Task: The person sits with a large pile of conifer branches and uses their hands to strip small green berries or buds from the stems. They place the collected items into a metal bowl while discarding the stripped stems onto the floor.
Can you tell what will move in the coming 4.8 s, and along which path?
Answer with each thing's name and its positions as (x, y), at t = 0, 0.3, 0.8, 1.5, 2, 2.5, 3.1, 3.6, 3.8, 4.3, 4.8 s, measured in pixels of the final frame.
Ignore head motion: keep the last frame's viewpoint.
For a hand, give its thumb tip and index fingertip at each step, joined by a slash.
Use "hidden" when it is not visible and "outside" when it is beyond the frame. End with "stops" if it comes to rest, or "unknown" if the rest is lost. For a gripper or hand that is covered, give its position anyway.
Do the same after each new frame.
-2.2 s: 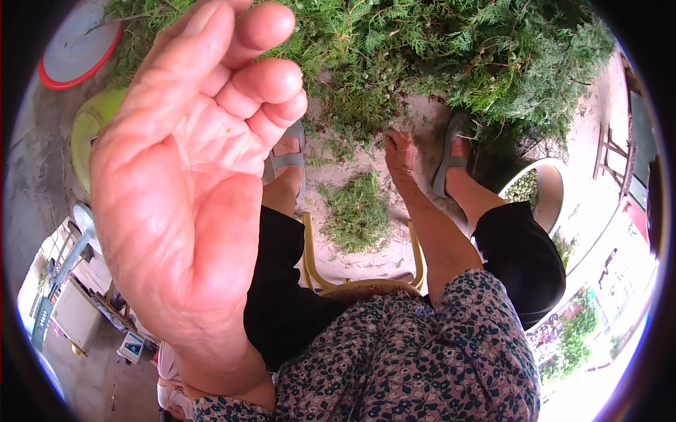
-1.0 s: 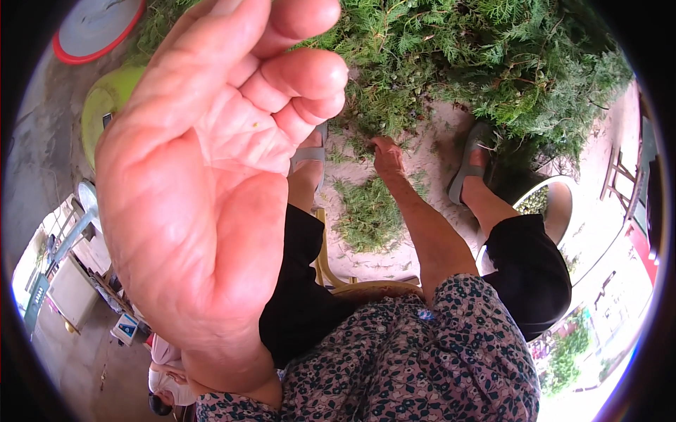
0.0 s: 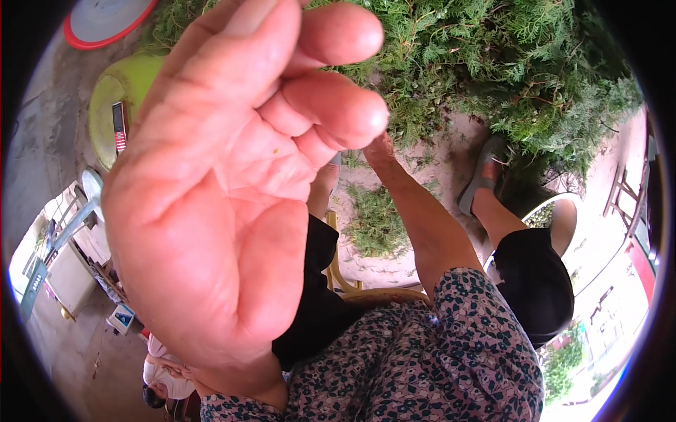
left hand: (227, 19)/outside (236, 10)/outside (322, 7)/outside outside (433, 3)/outside (444, 14)/outside (440, 3)/outside outside (458, 12)/(476, 7) (456, 13)/(474, 8) (406, 5)/outside
right hand: (361, 133)/(359, 126) (391, 150)/(393, 144) (433, 127)/(440, 125) (435, 148)/(437, 142) (423, 145)/(428, 139) (415, 139)/(420, 141) (556, 190)/(557, 183) (437, 161)/(433, 158) (437, 160)/(435, 153) (421, 171)/(423, 166) (475, 123)/(476, 118)

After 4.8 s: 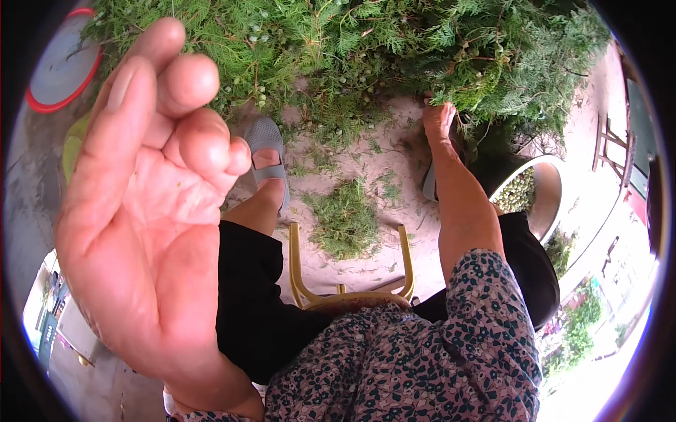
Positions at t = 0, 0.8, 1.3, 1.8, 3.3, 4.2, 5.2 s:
left hand: (118, 93)/(170, 41) (130, 86)/(185, 33) (131, 87)/(185, 35) (152, 60)/(210, 13) (68, 119)/(87, 90) (65, 152)/(82, 115) (70, 148)/(93, 103)
right hand: (426, 103)/(427, 98) (424, 135)/(425, 133) (393, 114)/(397, 105) (413, 118)/(414, 109) (360, 144)/(355, 142) (333, 154)/(335, 148) (339, 168)/(337, 162)

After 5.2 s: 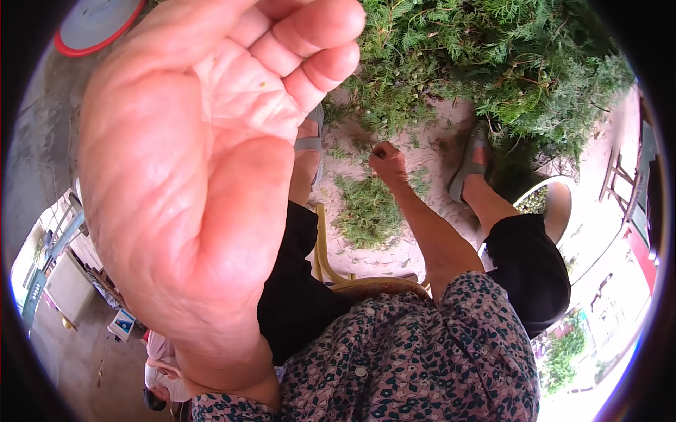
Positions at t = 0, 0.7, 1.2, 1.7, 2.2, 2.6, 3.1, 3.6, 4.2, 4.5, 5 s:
clump of loose conifer clippings: hidden hidden hidden hidden (368, 116) (364, 139) (371, 151) (348, 145) (362, 144) (379, 146) (379, 146)
right hand: (374, 157)/(373, 150) (379, 126)/(386, 119) (364, 115)/(368, 111) (360, 112)/(362, 106) (376, 117)/(373, 113) (372, 150)/(365, 142) (395, 143)/(395, 135) (348, 146)/(349, 139) (368, 160)/(367, 151) (411, 135)/(412, 131) (416, 129)/(419, 122)

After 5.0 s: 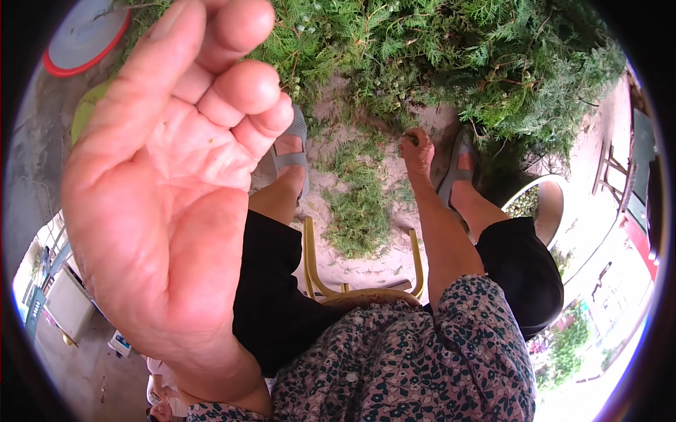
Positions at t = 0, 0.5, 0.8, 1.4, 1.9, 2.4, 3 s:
small conifer sprig with green berries: (413, 139) (392, 134) (401, 130) (454, 261) hidden hidden hidden
left hand: (165, 30)/outside (190, 17)/outside (360, 123)/(362, 109) (449, 286)/(448, 271) (406, 318)/(405, 304) (402, 366)/(408, 357) (473, 325)/(490, 302)
right hand: (401, 137)/(404, 130) (379, 132)/(380, 127) (410, 114)/(407, 110) (476, 242)/(475, 230) (572, 295)/(579, 282) (578, 274)/(585, 269) (393, 167)/(392, 153)

